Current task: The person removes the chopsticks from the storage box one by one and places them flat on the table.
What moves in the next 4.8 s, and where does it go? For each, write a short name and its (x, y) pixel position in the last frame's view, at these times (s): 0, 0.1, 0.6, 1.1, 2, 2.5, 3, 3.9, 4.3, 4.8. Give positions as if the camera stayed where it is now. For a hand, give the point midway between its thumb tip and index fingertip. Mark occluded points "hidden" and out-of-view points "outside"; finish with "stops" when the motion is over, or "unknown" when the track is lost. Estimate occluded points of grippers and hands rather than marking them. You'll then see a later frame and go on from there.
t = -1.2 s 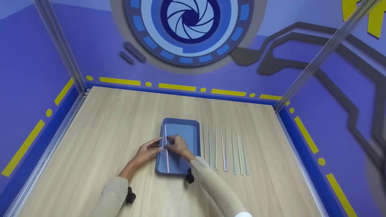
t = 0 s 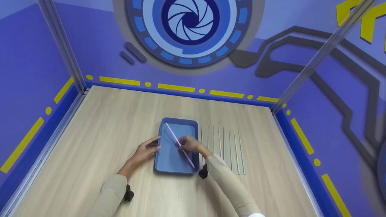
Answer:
pink chopstick: (180, 145) (181, 146) (185, 143) (192, 141) (209, 137) (223, 138) (237, 141) (250, 150) stops
right hand: (181, 149) (181, 149) (184, 144) (191, 140) (209, 136) (224, 136) (238, 138) (250, 148) stops

